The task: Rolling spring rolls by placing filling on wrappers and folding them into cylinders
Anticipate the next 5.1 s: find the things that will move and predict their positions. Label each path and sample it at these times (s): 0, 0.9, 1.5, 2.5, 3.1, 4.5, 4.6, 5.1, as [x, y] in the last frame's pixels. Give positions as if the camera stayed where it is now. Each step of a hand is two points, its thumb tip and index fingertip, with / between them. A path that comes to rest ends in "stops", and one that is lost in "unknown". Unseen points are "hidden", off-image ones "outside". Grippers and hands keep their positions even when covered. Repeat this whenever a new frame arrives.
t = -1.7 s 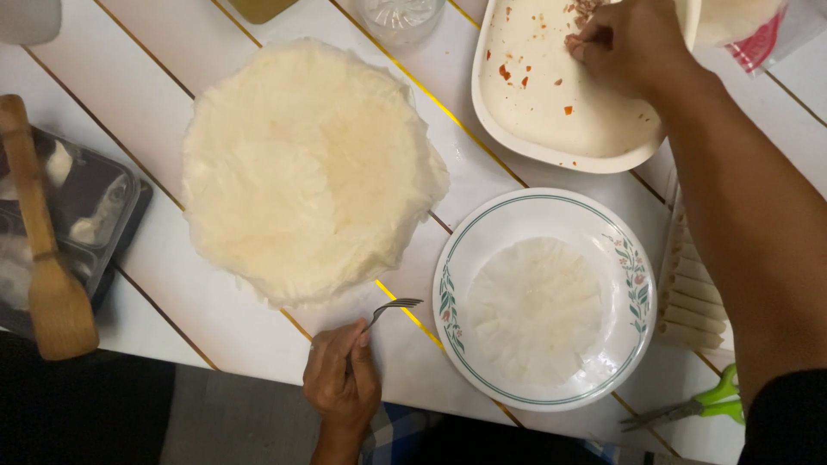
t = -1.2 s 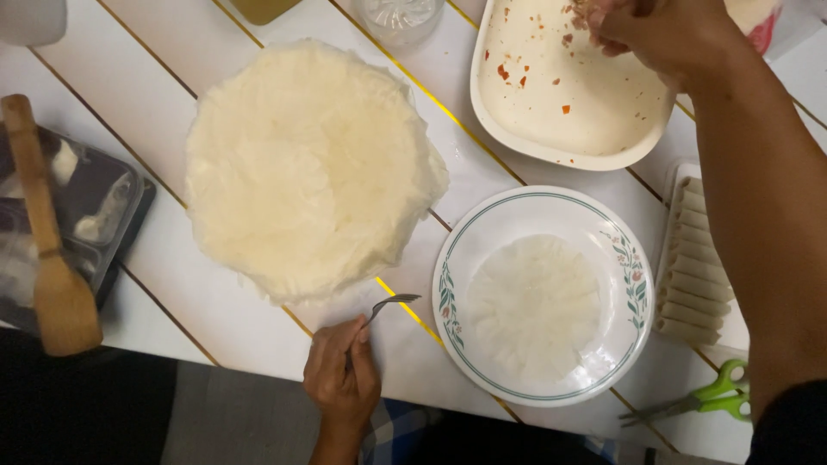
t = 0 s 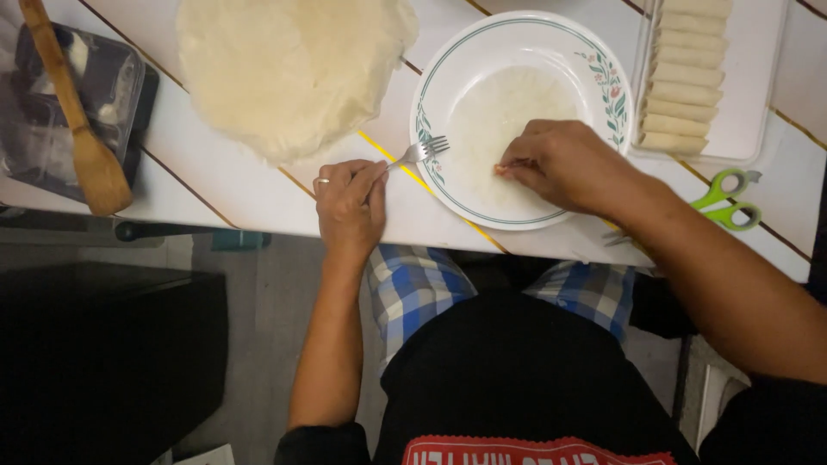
metal fork: [394, 164] [372, 172] stops
portion of meat filling: [500, 169] [517, 170] [516, 173] [515, 174] [511, 176] [507, 173] stops
left hand: [379, 172]/[383, 167] [501, 187]/[502, 164] [506, 181]/[507, 163] [504, 178]/[506, 172] [503, 180]/[503, 173] [488, 181]/[489, 162] [486, 179]/[489, 165] [493, 180]/[492, 170]
right hand: [503, 175]/[502, 167] [525, 180]/[519, 163] [529, 179]/[525, 167] [531, 178]/[525, 168] [524, 181]/[521, 177] [529, 181]/[523, 167] [525, 182]/[519, 172] [516, 179]/[511, 173]

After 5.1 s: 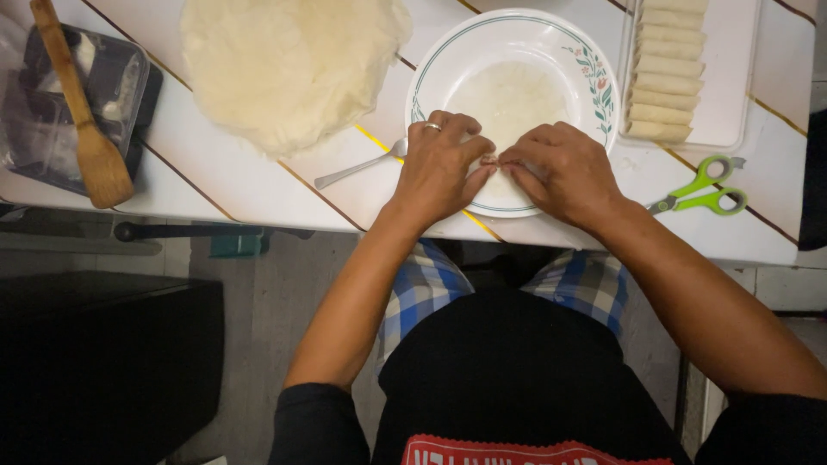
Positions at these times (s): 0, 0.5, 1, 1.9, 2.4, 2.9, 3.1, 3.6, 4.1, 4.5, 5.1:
left hand: [487, 168]/[486, 157] [487, 166]/[491, 153] [490, 170]/[492, 148] [480, 167]/[484, 146] [498, 171]/[501, 160] [488, 168]/[493, 149] [482, 164]/[487, 146] [467, 162]/[470, 153] [477, 161]/[478, 157] [492, 169]/[492, 153] [496, 163]/[498, 160]
right hand: [509, 165]/[504, 159] [510, 165]/[507, 157] [518, 164]/[512, 148] [543, 166]/[534, 139] [529, 164]/[520, 154] [533, 165]/[525, 148] [520, 168]/[510, 156] [516, 168]/[511, 159] [509, 164]/[503, 159] [523, 164]/[516, 151] [521, 161]/[512, 156]

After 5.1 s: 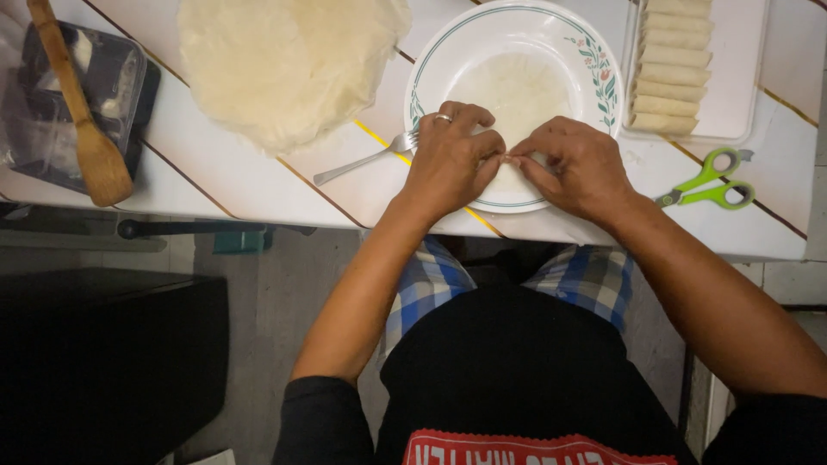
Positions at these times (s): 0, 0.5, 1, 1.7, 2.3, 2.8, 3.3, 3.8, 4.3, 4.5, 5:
portion of meat filling: [507, 158] [497, 154] [495, 156] [489, 156] [486, 155] [501, 155] [503, 156] [500, 155] [494, 157] [498, 155] [502, 156]
left hand: [496, 158]/[499, 154] [477, 158]/[480, 145] [462, 152]/[468, 146] [472, 152]/[479, 152] [475, 157]/[477, 151] [466, 144]/[474, 130] [490, 159]/[493, 145] [488, 162]/[493, 148] [481, 161]/[481, 152] [482, 163]/[485, 146] [487, 164]/[491, 147]
right hand: [522, 155]/[513, 151] [519, 155]/[510, 148] [503, 157]/[497, 150] [502, 158]/[494, 151] [493, 157]/[494, 153] [549, 138]/[545, 116] [523, 161]/[517, 149] [513, 159]/[510, 150] [505, 156]/[500, 156] [506, 155]/[503, 147] [517, 162]/[514, 137]

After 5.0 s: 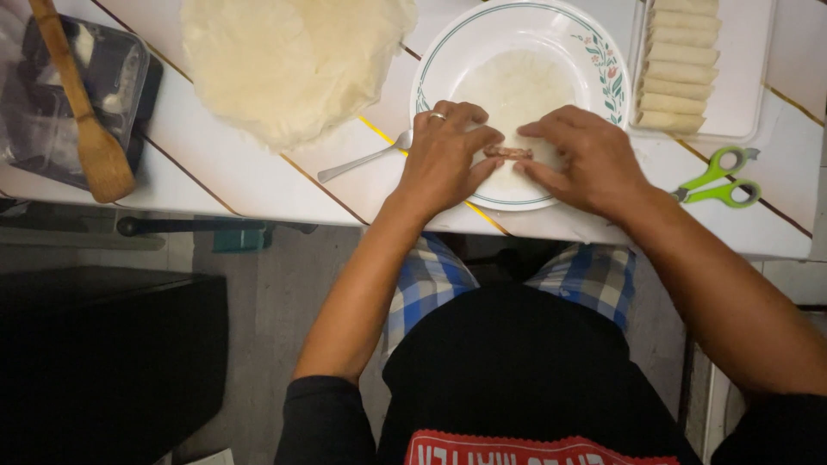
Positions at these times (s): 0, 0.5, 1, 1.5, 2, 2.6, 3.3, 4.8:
metal fork: [371, 155] [371, 155] [382, 152] [382, 140] [381, 139] stops
left hand: [493, 161]/[497, 144] [473, 149]/[478, 133] [407, 155]/[415, 132] [376, 145]/[393, 135] [377, 147]/[390, 133] [466, 177]/[464, 143] [489, 143]/[505, 122] [502, 149]/[506, 143]
right hand: [524, 158]/[522, 133] [562, 151]/[555, 133] [558, 168]/[555, 141] [544, 178]/[541, 153] [542, 174]/[536, 162] [537, 170]/[533, 167] [557, 144]/[550, 131] [526, 152]/[524, 148]

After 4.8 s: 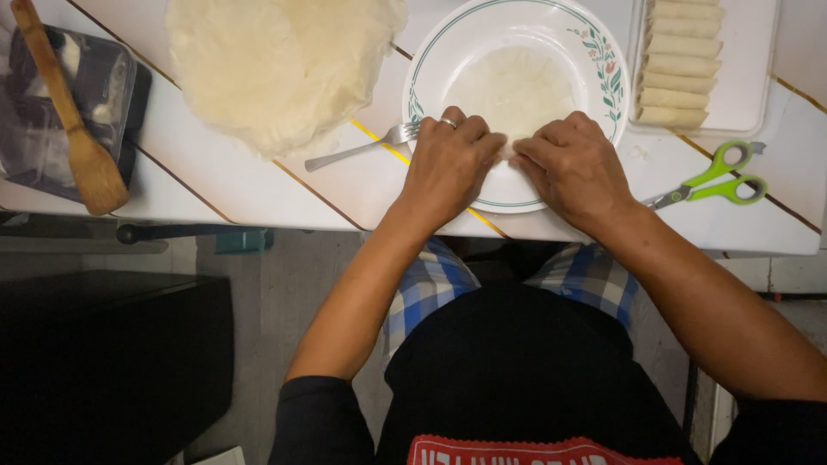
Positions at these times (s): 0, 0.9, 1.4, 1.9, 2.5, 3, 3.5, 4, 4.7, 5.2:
right hand: [521, 154]/[519, 149] [552, 165]/[542, 136] [570, 111]/[586, 80] [545, 92]/[545, 65] [538, 133]/[572, 64] [540, 119]/[571, 59] [542, 108]/[570, 73] [538, 153]/[554, 81] [536, 158]/[542, 93] [533, 154]/[541, 88]

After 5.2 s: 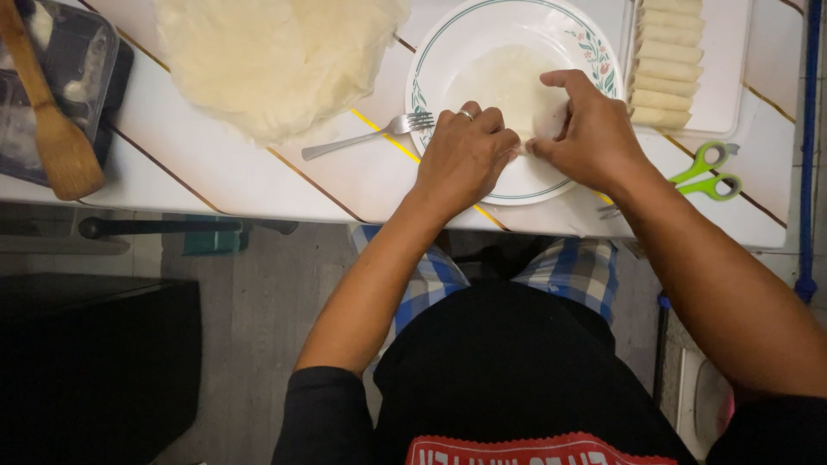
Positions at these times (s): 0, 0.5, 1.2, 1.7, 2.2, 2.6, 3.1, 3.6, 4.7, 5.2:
right hand: [536, 146]/[545, 83] [528, 143]/[540, 81] [547, 107]/[538, 77] [550, 86]/[592, 53] [536, 111]/[550, 58] [531, 113]/[556, 64] [525, 118]/[532, 98] [515, 107]/[524, 93] [529, 103]/[525, 87] [526, 97]/[518, 75]

